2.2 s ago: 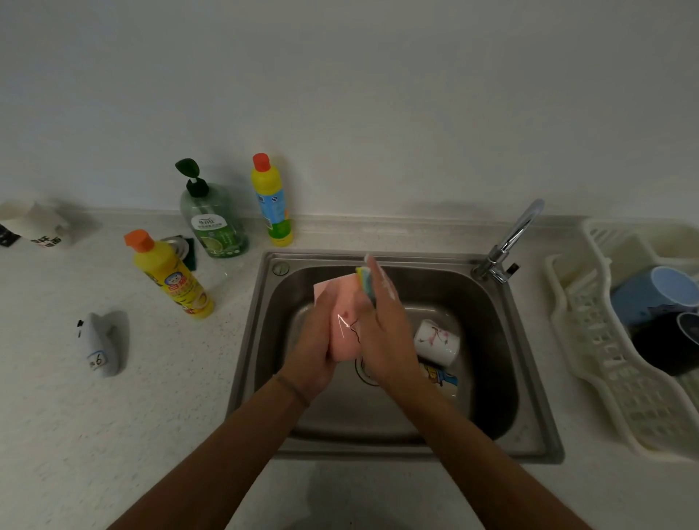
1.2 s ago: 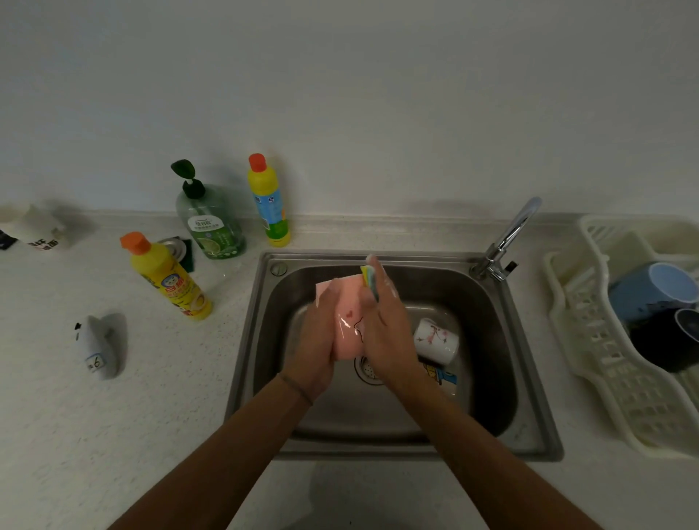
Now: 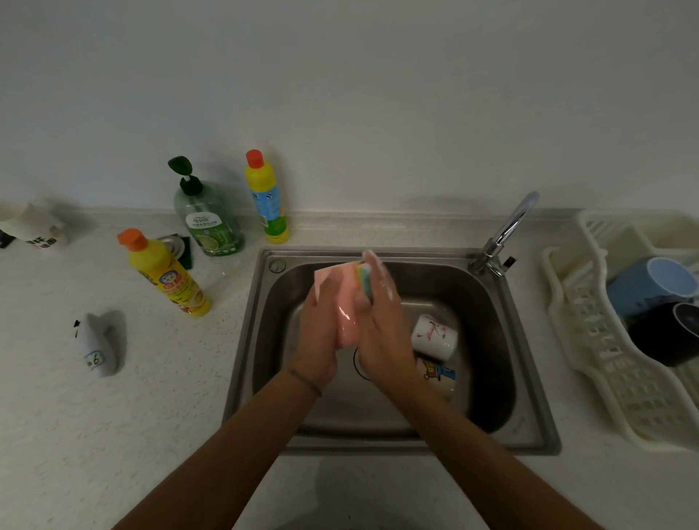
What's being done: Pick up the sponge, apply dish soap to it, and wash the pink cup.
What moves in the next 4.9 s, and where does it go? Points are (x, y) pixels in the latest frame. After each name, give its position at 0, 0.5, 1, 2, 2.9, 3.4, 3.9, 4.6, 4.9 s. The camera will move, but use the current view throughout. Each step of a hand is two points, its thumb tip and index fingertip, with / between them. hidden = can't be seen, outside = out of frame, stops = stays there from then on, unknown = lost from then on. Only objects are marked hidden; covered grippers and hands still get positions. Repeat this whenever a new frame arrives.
pink mug with cat drawing: (341, 303) (350, 308) (356, 307) (340, 297) (346, 307) (362, 307) (375, 308) (359, 301) (362, 302)
yellow and blue sponge: (363, 282) (377, 281) (384, 280) (352, 299) (358, 302) (384, 294) (408, 297) (375, 301) (387, 286)
left hand: (338, 273)/(347, 278) (351, 283)/(356, 282) (356, 283)/(350, 275) (344, 272)/(333, 272) (348, 278)/(355, 275) (340, 280)/(365, 285) (360, 279)/(360, 277) (328, 271)/(348, 281) (328, 276)/(350, 287)
right hand: (357, 286)/(367, 252) (373, 281)/(380, 252) (381, 281)/(383, 258) (350, 309)/(359, 273) (356, 307)/(362, 269) (367, 291)/(383, 254) (377, 294)/(400, 261) (367, 298)/(376, 261) (382, 281)/(387, 251)

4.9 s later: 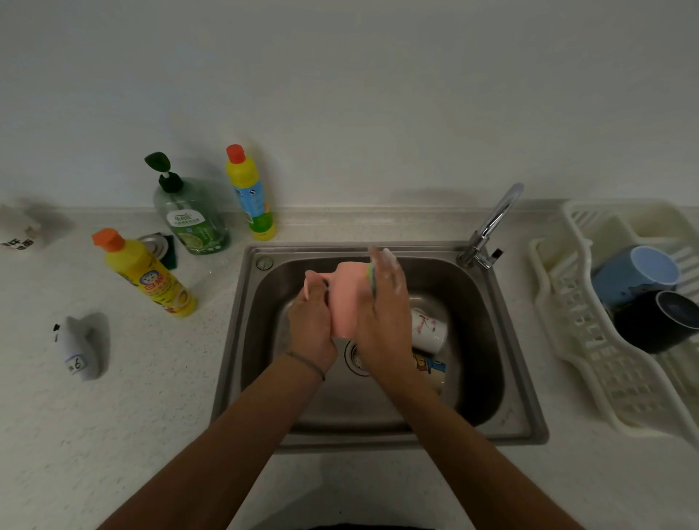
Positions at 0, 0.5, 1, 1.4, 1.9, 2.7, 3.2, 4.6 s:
pink mug with cat drawing: (348, 298) (343, 302) (357, 305) (347, 308) (342, 314) (338, 308) (348, 320) (339, 311)
yellow and blue sponge: (372, 282) (368, 290) (386, 281) (361, 294) (355, 294) (347, 293) (364, 309) (360, 282)
left hand: (314, 273)/(337, 283) (319, 274)/(341, 284) (316, 265)/(348, 273) (334, 270)/(349, 279) (330, 279)/(357, 284) (340, 287)/(358, 288) (330, 293)/(363, 293) (329, 279)/(354, 283)
right hand: (367, 277)/(372, 247) (348, 296)/(341, 269) (380, 278)/(376, 253) (357, 292)/(352, 262) (349, 298)/(349, 265) (334, 303)/(347, 262) (367, 286)/(352, 271) (380, 307)/(370, 259)

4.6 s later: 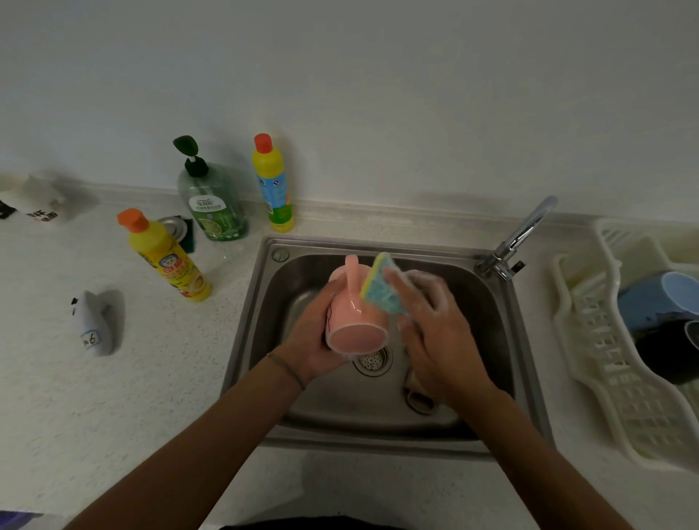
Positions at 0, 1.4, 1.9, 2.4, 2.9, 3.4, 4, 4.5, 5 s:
pink mug with cat drawing: (355, 311) (346, 305) (350, 300) (356, 300) (346, 298) (345, 314) (344, 306) (343, 310) (287, 305)
yellow and blue sponge: (382, 285) (412, 291) (414, 289) (419, 302) (404, 311) (414, 307) (383, 317) (380, 325) (354, 310)
left hand: (348, 278)/(372, 284) (364, 303)/(345, 276) (369, 295)/(351, 270) (372, 282)/(360, 271) (366, 280)/(351, 271) (345, 295)/(356, 295) (346, 291)/(351, 288) (351, 297)/(356, 295) (290, 296)/(289, 282)
right hand: (400, 312)/(395, 262) (406, 288)/(394, 279) (409, 282)/(402, 296) (411, 285)/(401, 292) (380, 301)/(386, 312) (406, 286)/(408, 310) (391, 333)/(382, 292) (390, 347)/(383, 299) (370, 288)/(362, 298)

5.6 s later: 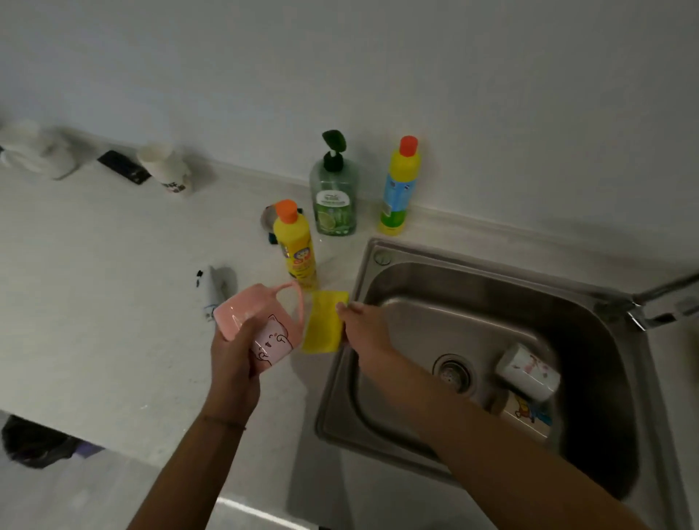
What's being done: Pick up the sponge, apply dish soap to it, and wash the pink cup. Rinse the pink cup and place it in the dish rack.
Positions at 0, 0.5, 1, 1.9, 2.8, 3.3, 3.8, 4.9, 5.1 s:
pink mug with cat drawing: (260, 326) (234, 338) (320, 353) (564, 357) (634, 331) (631, 333) (634, 336) (620, 339) (626, 336)
yellow and blue sponge: (324, 321) (308, 323) (321, 324) stops
left hand: (264, 316)/(261, 294) (237, 329)/(232, 310) (326, 354)/(326, 317) (566, 343)/(541, 352) (637, 322)/(614, 324) (633, 323)/(610, 326) (624, 326)/(625, 332) (624, 330)/(600, 331) (625, 327)/(600, 325)
right hand: (333, 302)/(333, 321) (312, 310)/(319, 327) (367, 317)/(359, 339) (597, 374)/(580, 407) (671, 324)/(663, 313) (665, 329)/(658, 316) (667, 344)/(656, 324) (658, 367)/(641, 369) (673, 363)/(652, 369)

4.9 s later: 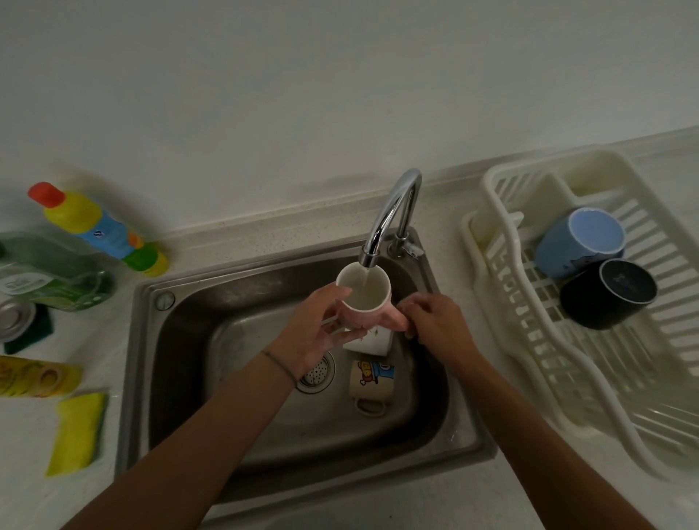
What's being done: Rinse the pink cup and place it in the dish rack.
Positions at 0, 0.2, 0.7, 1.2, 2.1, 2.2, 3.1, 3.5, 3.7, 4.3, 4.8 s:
pink mug with cat drawing: (364, 296) (366, 291) (352, 296) (362, 301) (322, 361) (316, 367) (313, 358) (339, 355) (344, 356) (357, 349) (372, 344)
left hand: (353, 290)/(355, 291) (354, 286)/(354, 285) (342, 291)/(343, 291) (350, 294)/(350, 293) (311, 328)/(317, 348) (298, 336)/(304, 356) (297, 330)/(287, 343) (320, 318)/(326, 349) (326, 318)/(333, 349) (337, 315)/(347, 346) (351, 314)/(368, 345)
right hand: (407, 303)/(396, 312) (406, 299)/(394, 312) (377, 320)/(377, 325) (381, 331)/(383, 328) (349, 364)/(338, 367) (344, 376)/(334, 381) (343, 373)/(331, 385) (371, 350)/(361, 359) (375, 348)/(365, 358) (391, 337)/(385, 350) (404, 322)/(400, 334)

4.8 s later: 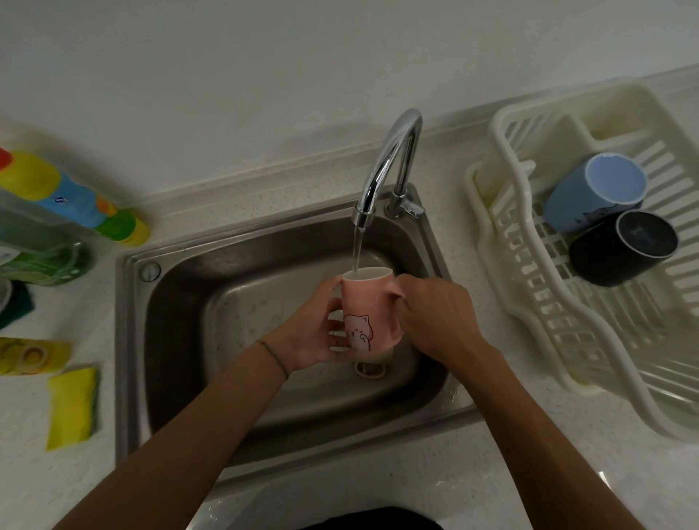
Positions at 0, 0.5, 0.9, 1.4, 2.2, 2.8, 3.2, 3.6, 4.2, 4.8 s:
pink mug with cat drawing: (369, 310) (382, 288) (382, 267) (380, 243) (360, 221) (334, 220) (327, 238) (334, 281) (320, 320) (361, 267)
left hand: (346, 279)/(366, 310) (361, 261)/(383, 277) (364, 246)/(382, 256) (367, 235)/(371, 232) (349, 224)/(344, 192) (336, 224)/(318, 186) (331, 227)/(313, 202) (334, 255)/(328, 257) (302, 298)/(296, 300) (369, 270)/(349, 242)
right hand: (403, 286)/(399, 299) (411, 284)/(414, 292) (408, 284)/(418, 287) (410, 271)/(413, 274) (382, 253)/(388, 256) (361, 257)/(358, 261) (335, 275)/(340, 271) (352, 306)/(345, 307) (335, 354)/(327, 360) (367, 297)/(357, 302)

